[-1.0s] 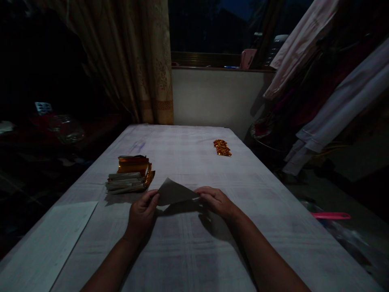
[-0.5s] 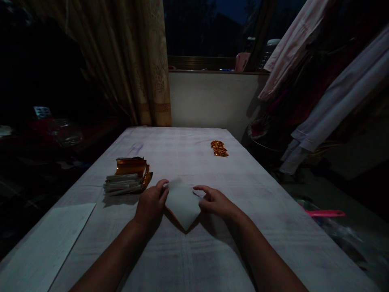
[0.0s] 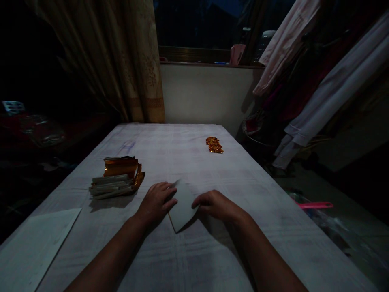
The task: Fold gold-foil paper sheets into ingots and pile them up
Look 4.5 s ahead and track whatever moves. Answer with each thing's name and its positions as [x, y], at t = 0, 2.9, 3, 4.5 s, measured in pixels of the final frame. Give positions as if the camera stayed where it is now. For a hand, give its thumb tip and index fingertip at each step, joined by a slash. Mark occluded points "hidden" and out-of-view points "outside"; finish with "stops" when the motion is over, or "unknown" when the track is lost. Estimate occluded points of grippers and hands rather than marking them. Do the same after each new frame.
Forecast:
gold foil paper sheet: [182, 207] [181, 197] [181, 197] [184, 206]
left hand: [174, 200]/[177, 192] [170, 197]/[171, 197] [170, 197]/[171, 198] [174, 198]/[171, 202]
right hand: [199, 212]/[190, 211] [216, 237]/[209, 229] [216, 237]/[209, 229] [193, 196]/[196, 198]

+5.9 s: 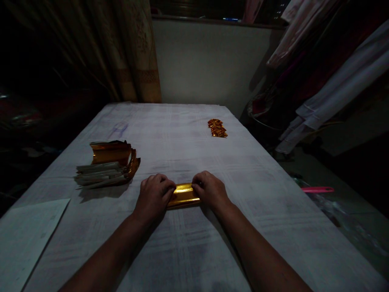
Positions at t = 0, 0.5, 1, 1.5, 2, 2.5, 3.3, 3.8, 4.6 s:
left hand: [171, 189]/[174, 190] [174, 195]/[174, 191] [175, 195]/[175, 190] [176, 199]/[175, 190] [179, 205]/[175, 192] [179, 204]/[175, 192] [176, 217]/[186, 213] [175, 213]/[181, 213] [177, 207]/[180, 187]
right hand: [196, 185]/[192, 185] [194, 183]/[192, 187] [187, 189]/[192, 187] [183, 200]/[191, 191] [195, 203]/[192, 189] [199, 196]/[192, 179] [191, 222]/[190, 192] [192, 222]/[190, 193] [203, 236]/[198, 206]

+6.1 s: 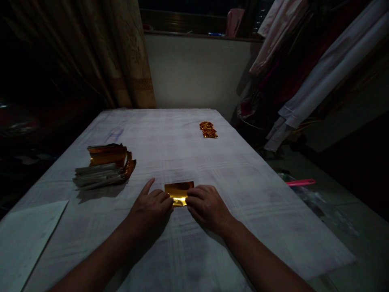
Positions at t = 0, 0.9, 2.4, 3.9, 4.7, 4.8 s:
left hand: [171, 202]/[172, 205] [168, 196]/[166, 202] [167, 196]/[165, 202] [179, 203]/[184, 202] [171, 213]/[173, 200] [170, 212]/[173, 200]
right hand: [189, 205]/[185, 203] [191, 193]/[196, 197] [191, 192]/[196, 197] [195, 190]/[200, 190] [198, 189]/[200, 188] [194, 193]/[191, 187]

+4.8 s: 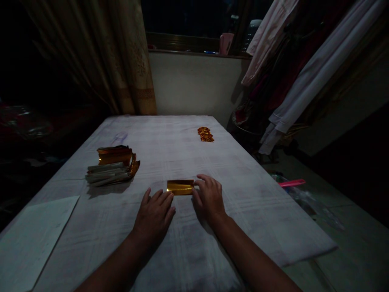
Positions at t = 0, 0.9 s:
left hand: [172, 206]/[175, 196] [188, 207]/[189, 194]
right hand: [193, 189]/[191, 184] [189, 208]/[187, 192]

